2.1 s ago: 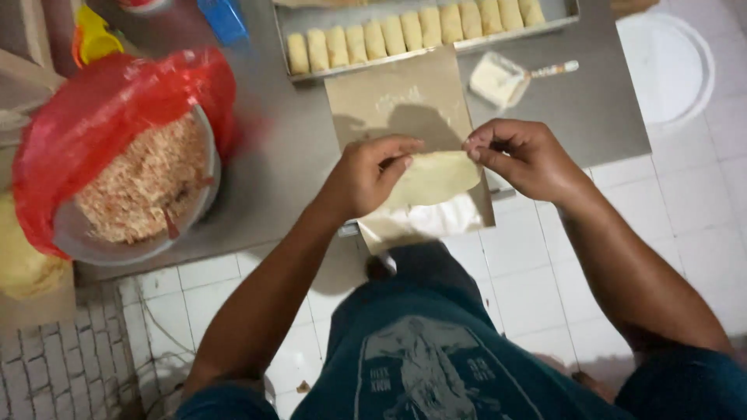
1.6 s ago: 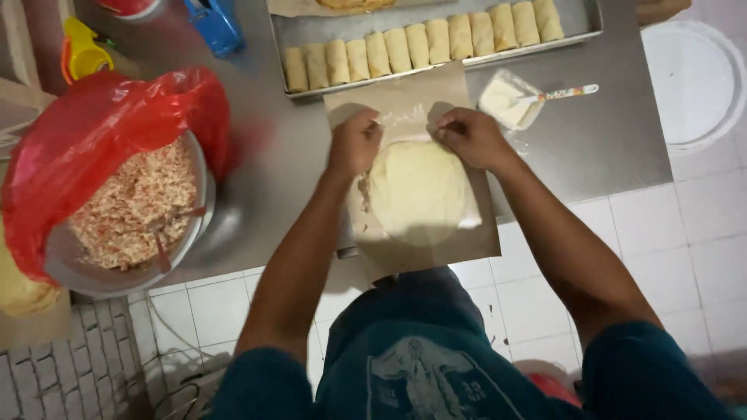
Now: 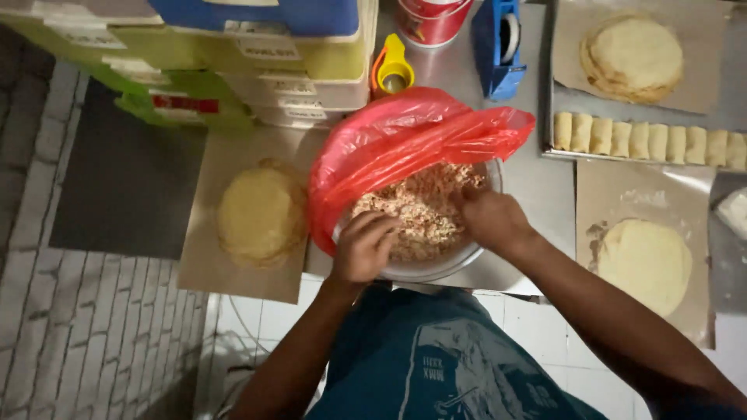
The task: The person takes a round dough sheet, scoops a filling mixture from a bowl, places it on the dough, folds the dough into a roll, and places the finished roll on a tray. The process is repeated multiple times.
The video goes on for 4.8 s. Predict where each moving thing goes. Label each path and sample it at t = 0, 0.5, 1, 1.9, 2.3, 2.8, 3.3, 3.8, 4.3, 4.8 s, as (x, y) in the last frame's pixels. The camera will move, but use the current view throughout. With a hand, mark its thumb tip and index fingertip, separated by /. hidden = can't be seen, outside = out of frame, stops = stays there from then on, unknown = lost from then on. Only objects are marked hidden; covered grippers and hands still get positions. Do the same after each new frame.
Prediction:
metal spoon: (458, 198) (432, 240) (451, 239) (423, 252) (410, 260) (397, 249) (421, 255) (428, 232) (421, 234) (409, 257)
metal fork: hidden hidden (355, 217) (361, 221) (363, 223) (347, 207) (341, 202) (343, 214) (347, 210) (357, 210)
left hand: (393, 232)/(402, 223) (353, 228)/(360, 219) (355, 235)/(362, 226) (360, 241)/(370, 235) (362, 241)/(372, 236) (336, 224)/(341, 219) (333, 221)/(337, 218) (337, 227)/(341, 223) (349, 227)/(354, 223) (352, 229)/(357, 224)
right hand: (468, 213)/(462, 208) (446, 263)/(442, 243) (488, 254)/(478, 246) (449, 270)/(448, 271) (428, 278)/(431, 279) (410, 254)/(403, 246) (437, 266)/(448, 274) (453, 249)/(449, 242) (447, 250)/(441, 242) (422, 266)/(428, 274)

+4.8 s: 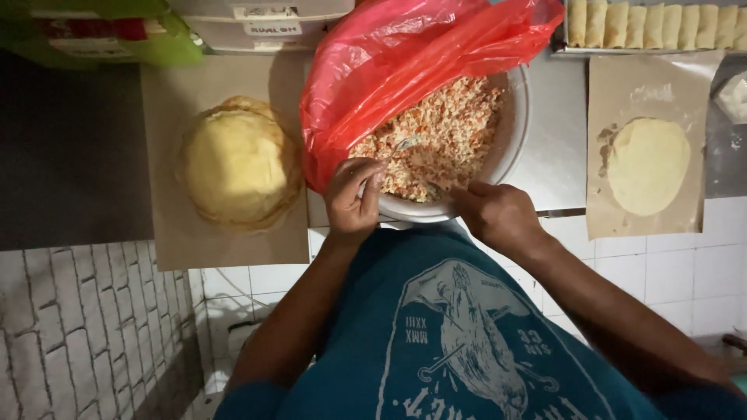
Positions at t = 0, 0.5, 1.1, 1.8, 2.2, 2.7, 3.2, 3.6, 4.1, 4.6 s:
metal spoon: (445, 194) (444, 189) (534, 153) (719, 187) (646, 179) (677, 168) (565, 154) (543, 152) (706, 184) (683, 169)
metal fork: (399, 148) (396, 142) (443, 161) (676, 221) (663, 221) (654, 216) (655, 208) (656, 201) (657, 194) (679, 198)
left hand: (380, 172)/(386, 165) (367, 168)/(371, 161) (425, 201)/(424, 191) (658, 242)/(666, 236) (647, 244)/(656, 238) (636, 242)/(648, 239) (491, 218)/(495, 212) (479, 203)/(472, 196) (643, 200)/(656, 193) (667, 209)/(670, 204)
right hand: (456, 201)/(463, 209) (450, 196)/(441, 185) (560, 159)/(554, 153) (746, 204)/outside (664, 194)/(672, 190) (695, 186)/(693, 183) (588, 171)/(581, 157) (551, 180)/(561, 161) (719, 211)/(716, 196) (708, 181)/(698, 170)

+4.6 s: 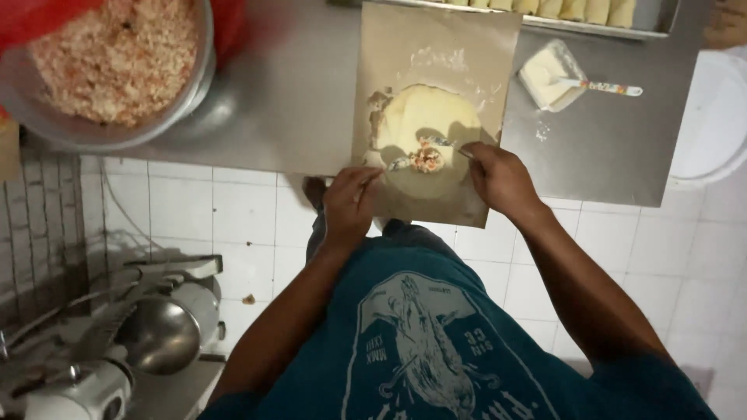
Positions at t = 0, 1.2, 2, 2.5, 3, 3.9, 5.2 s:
round dough sheet: (430, 140) (430, 140) (430, 140) (430, 140) (430, 140) (429, 161) (436, 153)
metal spoon: (449, 145) (462, 164) (453, 166) (301, 109) hidden hidden hidden
metal fork: (392, 167) (394, 175) (372, 166) hidden hidden hidden hidden
left hand: (376, 177)/(381, 172) (378, 189)/(383, 181) (346, 187)/(350, 180) (191, 155)/(192, 150) (132, 93)/(137, 77) (464, 142)/(464, 142) (445, 131)/(447, 138)
right hand: (474, 162)/(464, 148) (486, 173)/(477, 166) (466, 181)/(459, 169) (325, 147)/(316, 120) (243, 134)/(246, 120) (468, 186)/(488, 180) (436, 183)/(442, 185)

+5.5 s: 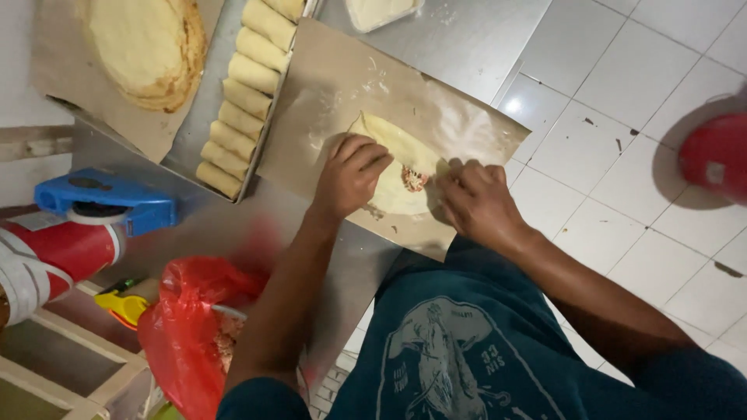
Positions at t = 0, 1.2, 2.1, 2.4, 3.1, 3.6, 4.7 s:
round dough sheet: (399, 167) (381, 174) (392, 165) (394, 179) outside (314, 288) (361, 197)
left hand: (383, 160)/(390, 161) (379, 209)/(382, 202) (396, 165)/(400, 162) (381, 160)/(389, 148) outside (251, 396)/(225, 396) (385, 233)/(372, 221)
right hand: (440, 196)/(440, 185) (416, 211)/(424, 208) (434, 187)/(440, 187) (450, 181)/(447, 180) (427, 207)/(420, 201) (393, 139)/(383, 136) (388, 149)/(386, 134)

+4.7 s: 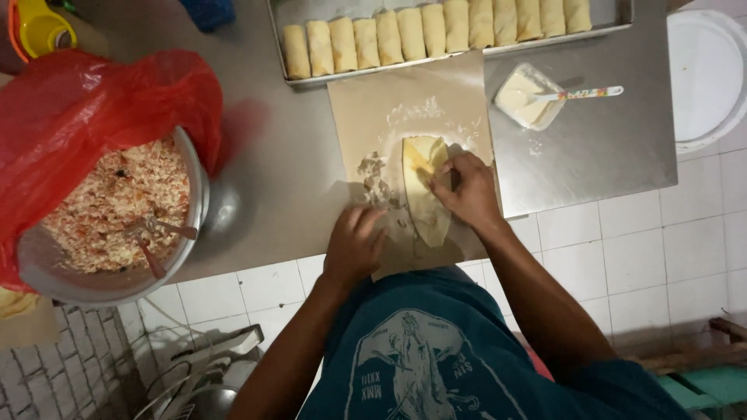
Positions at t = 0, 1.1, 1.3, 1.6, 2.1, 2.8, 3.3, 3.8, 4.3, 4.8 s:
left hand: (389, 227)/(389, 210) (320, 203)/(295, 173) stops
right hand: (435, 179)/(445, 170) (521, 139)/(512, 98) (514, 128)/(507, 101) (511, 120)/(515, 102) (518, 126)/(515, 93) (495, 138)/(507, 110) (473, 130)/(436, 136) (468, 134)/(434, 129) (531, 133)/(542, 111) (534, 130)/(542, 112)

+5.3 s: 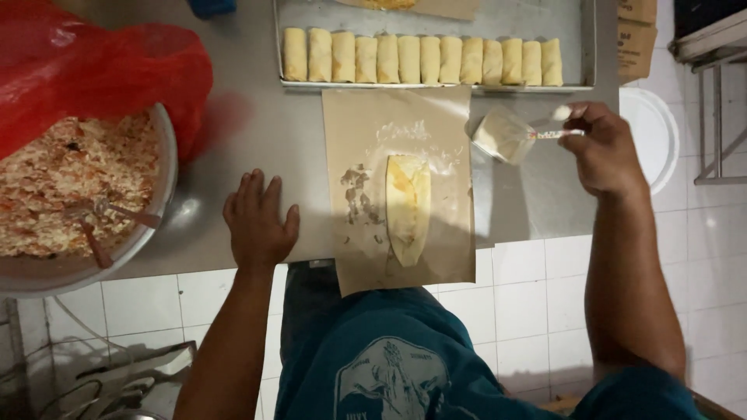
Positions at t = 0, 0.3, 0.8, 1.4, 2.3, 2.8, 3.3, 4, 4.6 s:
left hand: (294, 207)/(277, 178) (294, 204)/(278, 178) (295, 206)/(278, 179) (295, 207)/(279, 181) (294, 207)/(278, 181) (294, 207)/(278, 182) (294, 207)/(277, 181) (293, 208)/(278, 181) (405, 271)/(403, 268)
right hand: (562, 138)/(563, 115) (505, 171)/(499, 151) (436, 176)/(408, 175) (435, 155)/(404, 151) (439, 185)/(397, 187) (428, 139)/(419, 126) (412, 153)/(381, 148) (456, 184)/(435, 154) (422, 265)/(425, 264)

